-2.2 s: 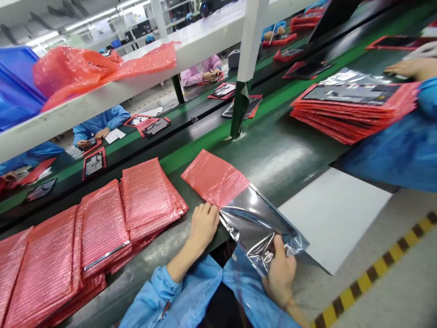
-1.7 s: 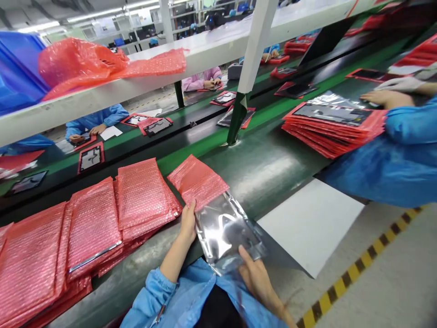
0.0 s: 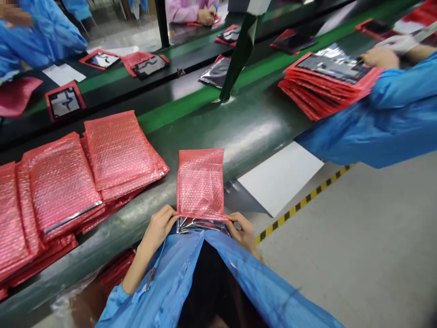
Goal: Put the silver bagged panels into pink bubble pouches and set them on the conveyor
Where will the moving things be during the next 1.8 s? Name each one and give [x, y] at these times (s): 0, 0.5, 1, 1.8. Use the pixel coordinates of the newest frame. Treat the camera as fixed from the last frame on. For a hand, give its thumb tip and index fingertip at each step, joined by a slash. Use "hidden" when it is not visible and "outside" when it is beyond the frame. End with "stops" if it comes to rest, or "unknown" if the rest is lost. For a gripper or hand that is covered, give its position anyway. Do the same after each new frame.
pink bubble pouch: [201, 185] [209, 176] [194, 91] [31, 58]
silver bagged panel: [201, 223] [210, 183] [194, 75] [31, 58]
left hand: [178, 216]/[180, 218] [183, 177]/[176, 187] [74, 38]/[139, 79] outside
right hand: [226, 219]/[224, 220] [238, 172]/[243, 179] outside/[257, 69] outside

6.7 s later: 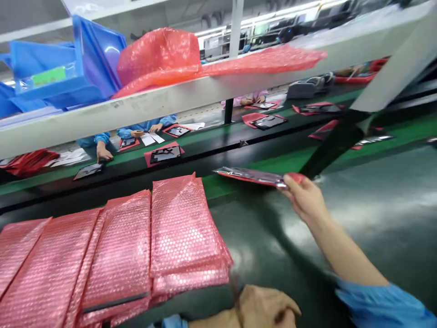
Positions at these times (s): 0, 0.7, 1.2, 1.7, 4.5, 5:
pink bubble pouch: [263, 181] [276, 269] [282, 281] [282, 307] [267, 234] [267, 223]
silver bagged panel: [251, 176] [261, 235] [299, 257] [348, 285] outside outside
left hand: [293, 315]/[299, 314] [267, 267]/[254, 259] [264, 263]/[255, 257] [264, 266]/[252, 265] [278, 280]/[293, 272] [259, 262]/[273, 256]
right hand: [285, 176]/[289, 179] [307, 251]/[308, 246] unknown

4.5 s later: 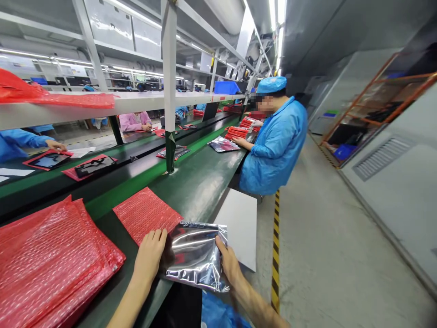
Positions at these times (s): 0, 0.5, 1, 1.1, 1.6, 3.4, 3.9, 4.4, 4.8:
pink bubble pouch: [147, 217] [149, 211] [147, 211] [147, 211] [140, 210] [149, 211] [149, 213] [161, 213] [163, 228]
silver bagged panel: [195, 255] [195, 252] [195, 249] [194, 250] [189, 249] hidden [194, 234] [203, 237] [207, 266]
left hand: [157, 244]/[165, 232] [148, 242]/[157, 231] [147, 238]/[145, 240] [147, 236]/[145, 240] [145, 235]/[140, 238] [148, 243]/[151, 237] [151, 243]/[152, 240] [164, 245]/[163, 242] [166, 255]/[165, 249]

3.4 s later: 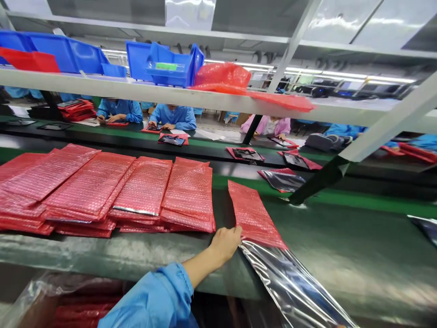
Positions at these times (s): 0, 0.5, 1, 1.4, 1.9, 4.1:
pink bubble pouch: [254, 215] [253, 215] [265, 225] [261, 238] [246, 298] outside
silver bagged panel: hidden [292, 290] [306, 310] outside outside hidden
left hand: [237, 238]/[241, 235] [241, 241]/[241, 238] [252, 256]/[252, 253] [259, 269]/[254, 261] outside/[229, 322] outside

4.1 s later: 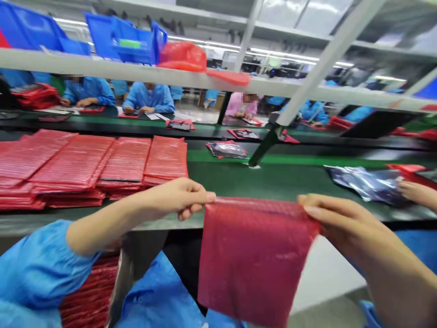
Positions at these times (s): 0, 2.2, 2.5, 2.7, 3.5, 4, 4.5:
pink bubble pouch: [254, 260] [168, 153] stops
pink bubble pouch: [222, 149] [229, 167] [223, 174] [223, 177] [222, 178] [206, 174] [213, 176]
silver bagged panel: [227, 149] [213, 166] [212, 169] [212, 171] [217, 165] [218, 167] [262, 213]

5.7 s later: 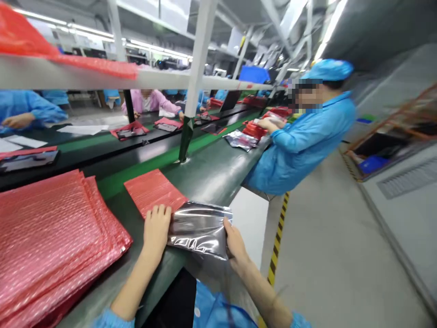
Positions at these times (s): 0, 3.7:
pink bubble pouch: [154, 194] [183, 286]
silver bagged panel: [200, 230] outside
right hand: [223, 216]/[219, 227] outside

